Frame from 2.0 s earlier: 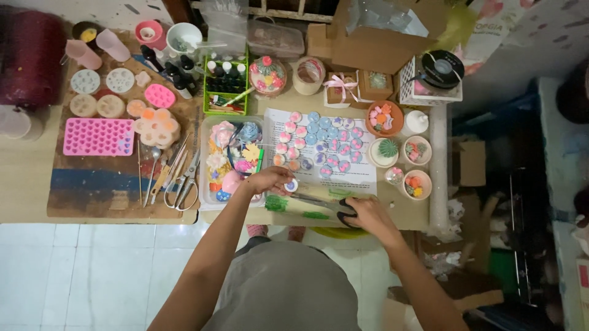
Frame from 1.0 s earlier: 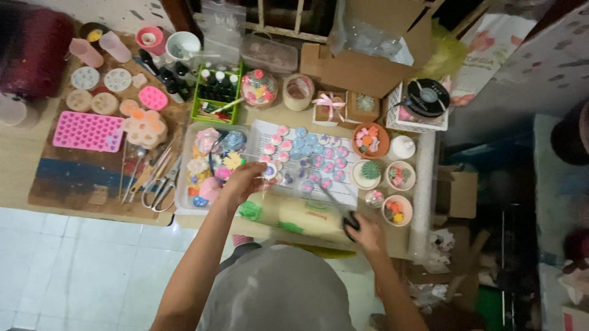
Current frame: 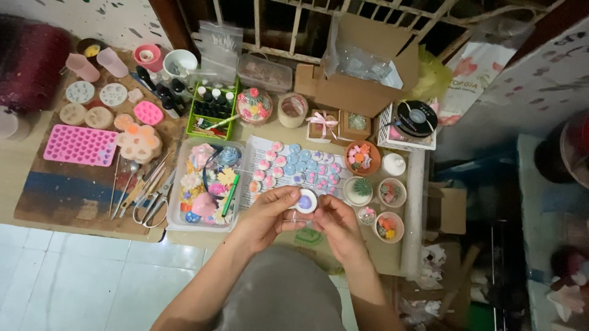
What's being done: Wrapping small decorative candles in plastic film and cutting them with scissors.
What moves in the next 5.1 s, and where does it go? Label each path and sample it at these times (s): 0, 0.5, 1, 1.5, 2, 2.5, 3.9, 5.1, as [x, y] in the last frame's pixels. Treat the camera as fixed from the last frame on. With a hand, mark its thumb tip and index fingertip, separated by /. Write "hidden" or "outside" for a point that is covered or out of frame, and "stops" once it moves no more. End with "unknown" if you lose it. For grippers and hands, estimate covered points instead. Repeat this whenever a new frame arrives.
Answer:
round white candle with a purple center: [306, 201] [303, 211] [301, 222] [297, 233] [300, 233] [305, 241] [312, 200] [299, 205]
left hand: [293, 192]/[304, 193] [292, 195]/[304, 201] [299, 205]/[302, 211] [297, 218]/[299, 224] [296, 225]/[299, 218] [298, 239]/[307, 230] [304, 201]/[305, 200] [297, 210]/[299, 197]
right hand: [323, 208]/[316, 209] [315, 212]/[316, 210] [311, 222]/[319, 218] [320, 224]/[331, 214] [318, 232]/[320, 230] [319, 217]/[316, 221] [298, 215]/[322, 192] [317, 205]/[317, 203]

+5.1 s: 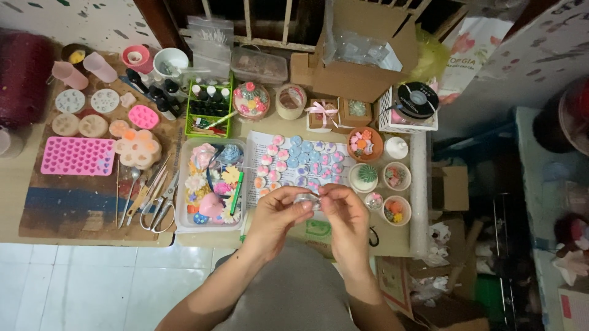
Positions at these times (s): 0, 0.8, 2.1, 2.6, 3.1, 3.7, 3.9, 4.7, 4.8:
roll of plastic film with green print: [308, 232] [308, 232] [308, 232] [308, 232] [308, 232] [308, 232] [308, 232] [291, 224] [291, 225]
round white candle with a purple center: [308, 201] [304, 206] [304, 204] [297, 200] [292, 221] [289, 170] stops
left hand: [306, 206]/[306, 192] [300, 203]/[303, 195] [302, 198]/[308, 182] [294, 190]/[296, 190] [289, 222]/[282, 215] [231, 232]/[231, 227] [239, 226]/[237, 222] [257, 220]/[263, 209] [261, 217]/[268, 210]
right hand: [326, 199]/[326, 197] [318, 204]/[319, 203] [311, 199]/[302, 193] [291, 210]/[302, 181] [286, 230]/[287, 213] [283, 174]/[293, 164] [298, 173]/[301, 165] [295, 213]/[295, 210] [294, 213]/[295, 210]

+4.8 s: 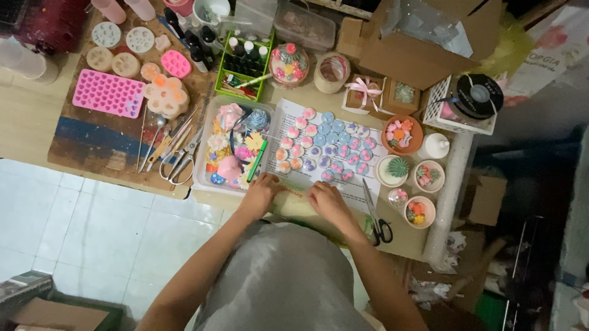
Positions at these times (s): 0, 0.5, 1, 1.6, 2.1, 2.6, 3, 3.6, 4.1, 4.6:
roll of plastic film with green print: [304, 208] [303, 209] [305, 208] [306, 212] [307, 212] [310, 209] [311, 207] [316, 209] stops
round white candle with two purple patches: [329, 150] [329, 150] [329, 150] [329, 150] [329, 150] [329, 150] [328, 147] [342, 167] [320, 180] [311, 193]
left hand: [275, 194]/[284, 188] [297, 194]/[296, 190] [298, 190]/[298, 189] [302, 192]/[300, 194] [297, 203]/[301, 198] [298, 201]/[306, 195] [301, 203]/[307, 198] [304, 192]/[308, 191] [310, 192]/[316, 190] [308, 185]/[315, 182]
right hand: [310, 197]/[311, 194] [313, 194]/[314, 194] [312, 194]/[314, 194] [318, 207]/[316, 203] [322, 211]/[320, 208] [329, 156]/[334, 143] [325, 154]/[334, 140] [339, 175]/[344, 156] [327, 171]/[318, 175] [326, 175]/[309, 185]

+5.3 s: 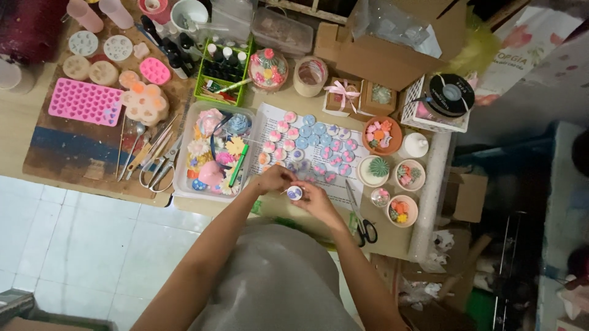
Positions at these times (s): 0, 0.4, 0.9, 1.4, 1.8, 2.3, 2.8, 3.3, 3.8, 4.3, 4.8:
black-handled scissors: [359, 219] [359, 219] [359, 219] [359, 219] [359, 219] [362, 270] [323, 236] [337, 230] [337, 221] [313, 217] [364, 242]
round white candle with two purple patches: [294, 192] [294, 194] [294, 191] [297, 194] [301, 194] [302, 188] [299, 185] [296, 188] [295, 191] [295, 188] [293, 174]
left hand: [293, 186]/[297, 185] [287, 178]/[291, 175] [291, 187]/[295, 183] [296, 187]/[298, 188] [300, 186]/[301, 186] [297, 180]/[302, 183] [295, 177]/[296, 182] [291, 181]/[298, 183] [293, 185]/[297, 184] [294, 180]/[296, 180] [287, 168]/[290, 171]
right hand: [292, 202]/[291, 184] [292, 201]/[292, 186] [292, 198]/[295, 180] [312, 203]/[319, 186] [356, 236]/[368, 226] [371, 279]/[351, 287] [339, 234]/[309, 254] [338, 248]/[351, 233] [347, 234]/[348, 220] [323, 232]/[326, 218] [357, 255]/[367, 248]

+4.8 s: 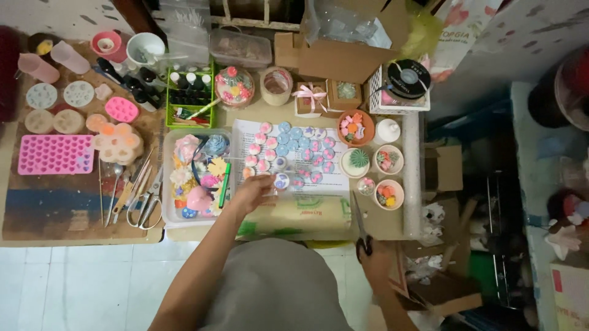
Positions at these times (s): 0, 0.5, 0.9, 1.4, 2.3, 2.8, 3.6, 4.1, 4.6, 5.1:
black-handled scissors: [362, 232] [350, 209] hidden hidden [346, 211] stops
round white candle with two purple patches: [281, 181] [290, 176] [296, 190] [298, 208] [299, 230] [297, 226] [304, 228] [310, 215] [326, 215] [312, 223]
left hand: [274, 177]/[277, 179] [274, 171]/[283, 172] [281, 179]/[292, 180] [290, 190]/[303, 193] [306, 255]/[317, 218] [306, 238]/[300, 206] [314, 239]/[306, 207] [315, 231]/[318, 193] [321, 223]/[307, 173] [312, 228]/[313, 206]
right hand: [358, 246]/[366, 236] [356, 220]/[360, 219] [311, 203]/[314, 195] [314, 209]/[309, 198] [325, 204]/[342, 203] [328, 223]/[327, 221] [313, 211]/[307, 207] [314, 226]/[338, 204] [313, 216]/[354, 220] [337, 237]/[337, 206]

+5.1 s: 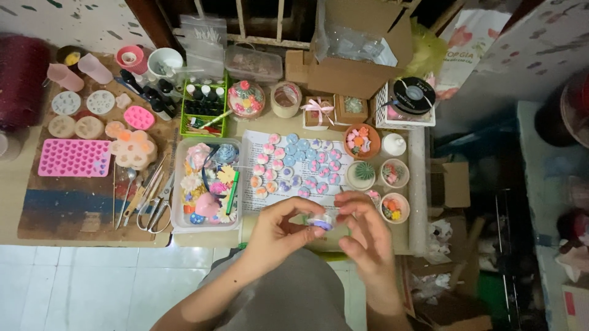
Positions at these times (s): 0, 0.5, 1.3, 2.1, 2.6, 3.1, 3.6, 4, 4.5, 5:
roll of plastic film with green print: [308, 240] [308, 240] [308, 240] [308, 240] [308, 240] [308, 240] [285, 206] [296, 218] [307, 223] [316, 223]
round white candle with two purple patches: [320, 222] [321, 229] [319, 223] [301, 208] [311, 173] [298, 166] stops
left hand: [318, 232]/[320, 211] [318, 238]/[323, 217] [318, 234]/[326, 214] [302, 205]/[299, 188] [248, 218]/[248, 210] [215, 231]/[215, 223] [255, 232]/[253, 218] [300, 213]/[297, 207] [308, 225]/[306, 221] [307, 220]/[304, 218]
right hand: [343, 240]/[343, 212] [343, 217]/[340, 218] [335, 208]/[326, 207] [297, 224]/[305, 195] [303, 179]/[315, 167] [297, 164]/[304, 161] [344, 229]/[349, 232] [349, 223]/[353, 226] [351, 232]/[347, 231] [328, 228]/[323, 215]

